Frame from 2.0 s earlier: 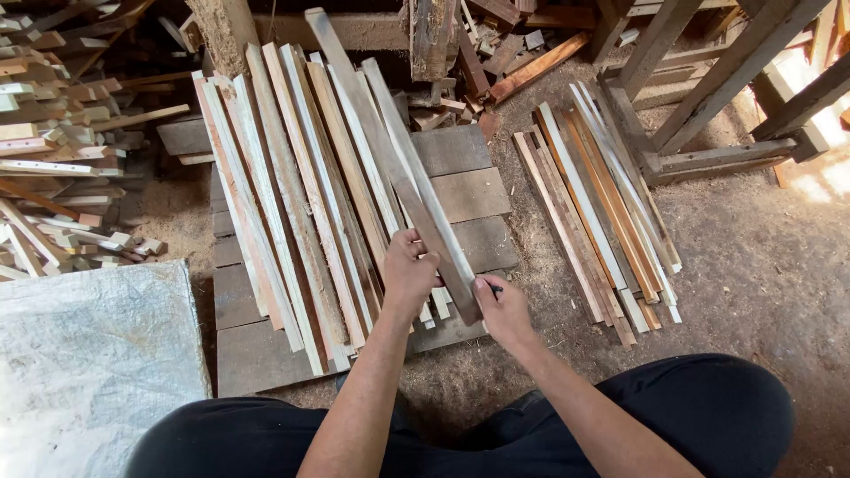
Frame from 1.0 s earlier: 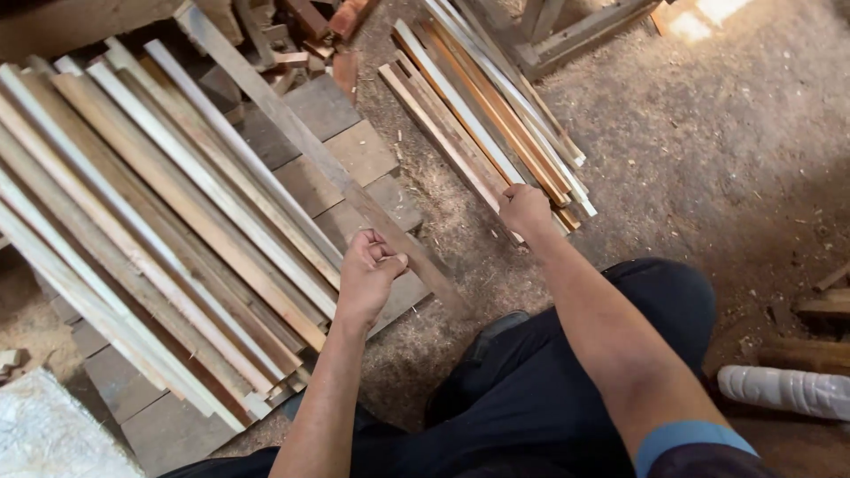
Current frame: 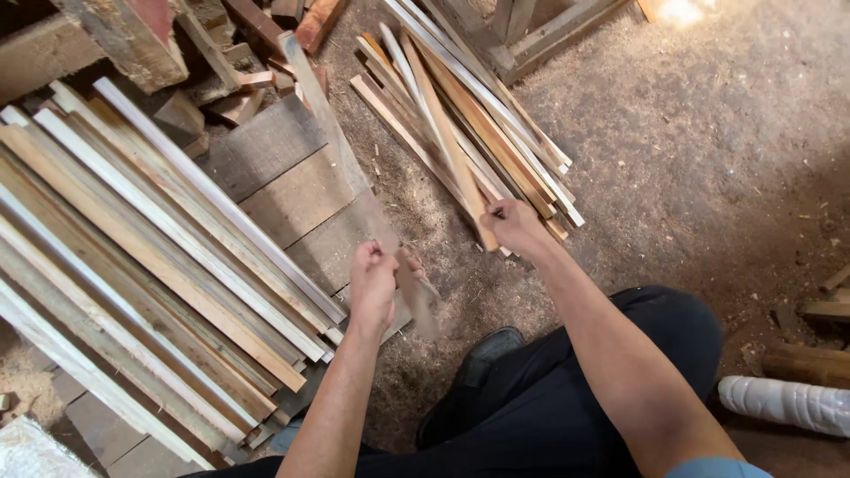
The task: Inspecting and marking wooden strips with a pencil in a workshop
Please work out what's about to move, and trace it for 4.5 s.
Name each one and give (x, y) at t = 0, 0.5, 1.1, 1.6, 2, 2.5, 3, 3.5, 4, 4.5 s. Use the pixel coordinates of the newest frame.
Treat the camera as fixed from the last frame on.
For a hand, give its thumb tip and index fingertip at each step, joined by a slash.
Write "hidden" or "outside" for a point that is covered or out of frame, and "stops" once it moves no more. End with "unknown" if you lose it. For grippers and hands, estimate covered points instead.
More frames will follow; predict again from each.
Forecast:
flat dark wooden template strip: (359, 186) (340, 225) (415, 108) (361, 152) (199, 265) (195, 283) (143, 256) (88, 293) (34, 288) (18, 291)
orange-tan wooden strip: (449, 139) (330, 196) (252, 199) (236, 261) (196, 250) (193, 265) (143, 235) (90, 269) (38, 260) (29, 260)
left hand: (397, 262)/(386, 241) (381, 263)/(377, 258) (396, 337)/(392, 300) (322, 290)/(320, 274) (354, 331)/(339, 293) (333, 320)/(316, 287) (365, 315)/(351, 281) (302, 308)/(285, 280) (339, 318)/(320, 288) (321, 315)/(302, 287)
right hand: (475, 225)/(479, 221) (407, 310)/(407, 320) (414, 253)/(407, 259) (403, 280)/(413, 255) (387, 330)/(382, 304) (377, 339)/(370, 313) (372, 328)/(382, 297) (384, 326)/(378, 305) (369, 313)/(349, 310) (386, 303)/(368, 304)

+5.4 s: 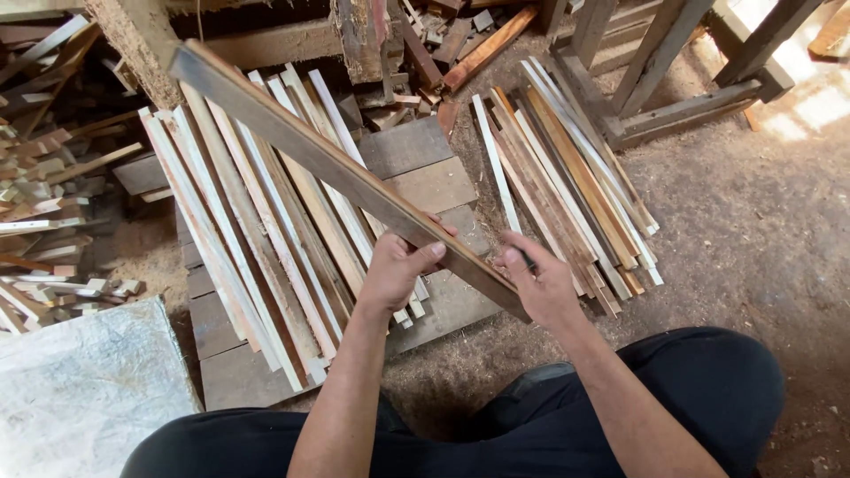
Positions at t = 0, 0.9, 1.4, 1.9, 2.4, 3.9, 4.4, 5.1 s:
flat dark wooden template strip: (352, 186) (311, 173) (356, 189) (465, 241) (472, 249) (438, 247) (441, 250) (434, 238)
orange-tan wooden strip: (359, 174) (316, 162) (364, 180) (474, 225) (483, 239) (444, 233) (449, 237) (442, 228)
left hand: (449, 244)/(439, 219) (437, 241)/(425, 214) (429, 236)/(422, 210) (492, 288)/(486, 264) (499, 292)/(498, 266) (470, 263)/(459, 225) (470, 260)/(459, 232) (484, 264)/(473, 238)
right hand: (507, 253)/(500, 234) (509, 255)/(491, 258) (484, 290)/(492, 274) (467, 173)/(437, 161) (489, 160)/(450, 154) (489, 296)/(495, 269) (486, 296)/(492, 276) (504, 249)/(485, 232)

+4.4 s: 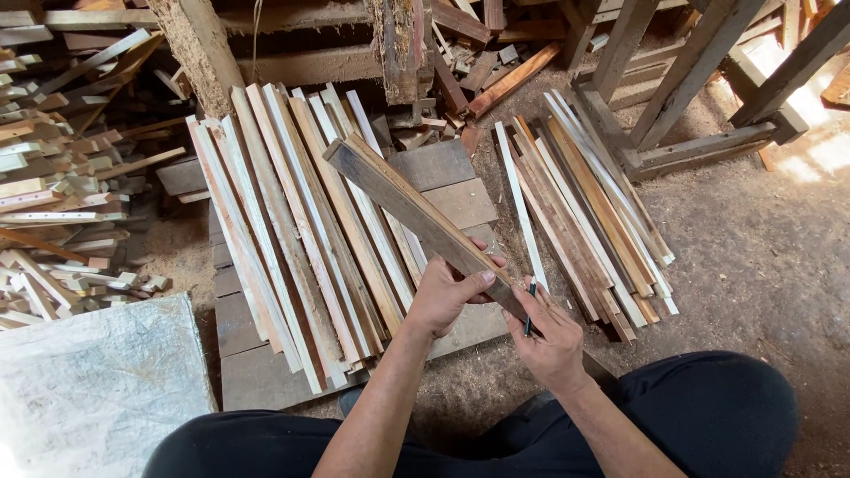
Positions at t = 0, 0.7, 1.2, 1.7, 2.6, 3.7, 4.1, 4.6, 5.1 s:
flat dark wooden template strip: (465, 262) (460, 249) (426, 239) (444, 257) (356, 250) (488, 270) (481, 273) (489, 264) (485, 209)
orange-tan wooden strip: (473, 250) (469, 240) (433, 225) (454, 245) (360, 202) (367, 203) stops
cream-white wooden strip: (522, 207) (522, 207) (522, 207) (522, 207) (522, 207) (518, 196) (517, 188) (477, 164) (454, 161)
left hand: (493, 272)/(483, 245) (507, 276)/(497, 252) (484, 264)/(472, 238) (456, 258)/(447, 236) (349, 230)/(334, 214) (487, 262)/(470, 242) (480, 260)/(488, 249) (508, 240)/(505, 256) (493, 238)/(496, 237)
right hand: (504, 310)/(512, 289) (530, 261)/(511, 246) (525, 262)/(508, 267) (518, 291)/(508, 303) (377, 260)/(378, 245) (529, 294)/(541, 283) (525, 269)/(525, 263) (520, 293)/(499, 304) (457, 355)/(450, 342)

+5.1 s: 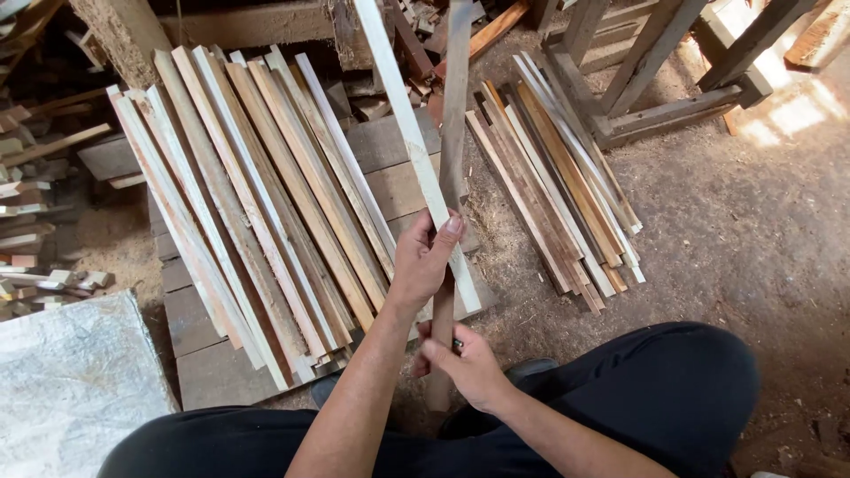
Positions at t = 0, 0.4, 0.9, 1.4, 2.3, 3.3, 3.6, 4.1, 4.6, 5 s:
flat dark wooden template strip: (449, 193) (535, 135) (492, 146) (483, 136) (487, 138) (364, 205) (336, 200) (324, 166) (296, 144) (278, 156)
cream-white wooden strip: (414, 139) (451, 97) (392, 134) (433, 176) (383, 175) (373, 191) (342, 184) (330, 149) (300, 128) (281, 139)
left hand: (457, 225)/(461, 223) (440, 221)/(431, 199) (465, 248)/(458, 217) (458, 246)/(424, 179) (442, 237)/(435, 209) (435, 256)/(431, 230) (410, 238)/(399, 210) (474, 268)/(463, 236) (473, 263)/(467, 230) (459, 259)/(447, 227)
right hand: (425, 348)/(418, 334) (496, 277)/(508, 265) (487, 282)/(501, 249) (495, 283)/(509, 252) (496, 280)/(501, 250) (483, 323)/(489, 292) (509, 285)/(500, 277) (553, 262)/(541, 245) (494, 263)/(485, 256) (485, 262)/(475, 257)

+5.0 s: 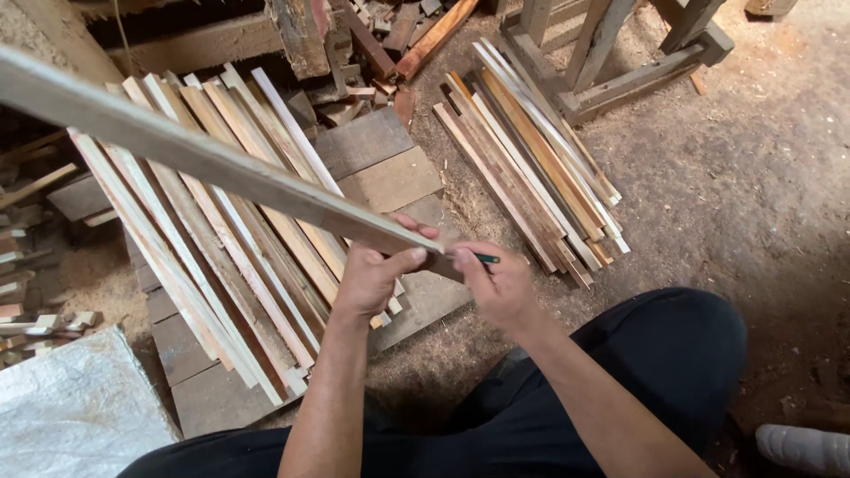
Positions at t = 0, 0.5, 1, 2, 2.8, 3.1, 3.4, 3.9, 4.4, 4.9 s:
flat dark wooden template strip: (232, 173) (238, 151) (249, 191) (330, 174) (305, 187) (345, 183) (418, 232) (443, 239) (446, 247) (394, 234)
cream-white wooden strip: (238, 155) (243, 135) (253, 175) (338, 157) (310, 171) (352, 171) (428, 223) (458, 229) (461, 237) (398, 225)
left hand: (428, 252)/(414, 222) (460, 271)/(449, 242) (418, 247)/(404, 218) (456, 268)/(451, 247) (429, 251)/(417, 218) (425, 243)/(414, 207) (463, 269)/(456, 235) (479, 285)/(473, 260) (483, 293)/(477, 274) (408, 238)/(404, 217)
right hand: (455, 252)/(446, 248) (451, 241)/(434, 236) (508, 245)/(497, 238) (426, 217)/(409, 217) (467, 252)/(463, 237) (467, 286)/(471, 267) (494, 217)/(471, 201) (431, 165)/(406, 166) (418, 156)/(392, 160) (482, 253)/(473, 244)

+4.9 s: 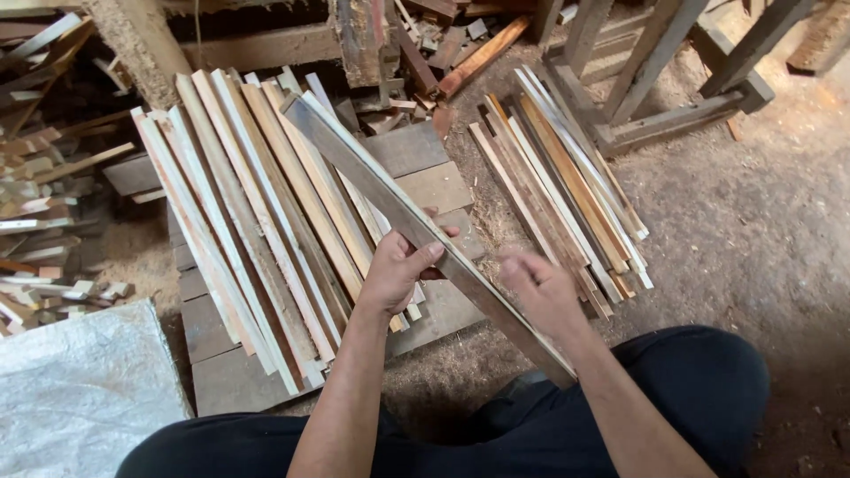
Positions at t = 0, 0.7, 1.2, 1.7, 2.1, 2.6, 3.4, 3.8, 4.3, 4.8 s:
flat dark wooden template strip: (425, 239) (354, 272) (337, 261) (421, 230) (443, 259) (433, 233) stops
cream-white wooden strip: (434, 230) (390, 237) (344, 188) (354, 178) stops
bundle of mixed wooden strips: (562, 190) (562, 190) (562, 190) (562, 190) (562, 190) (562, 190) (538, 176) (529, 183) (520, 210) (517, 220)
left hand: (441, 243)/(438, 223) (344, 237)/(342, 239) (335, 232)/(338, 236) (432, 251)/(429, 242) (439, 264)/(432, 263) (493, 246)/(478, 243) (551, 216)/(506, 226) (554, 210)/(519, 229) (536, 249)/(497, 262) (544, 273)/(516, 275)
right hand: (510, 266)/(500, 256) (413, 275)/(417, 265) (374, 247)/(378, 234) (432, 291)/(445, 281) (456, 285)/(462, 276) (509, 242)/(509, 237) (575, 182)/(593, 183) (552, 203)/(574, 210) (528, 247)/(551, 251) (552, 253)/(565, 252)

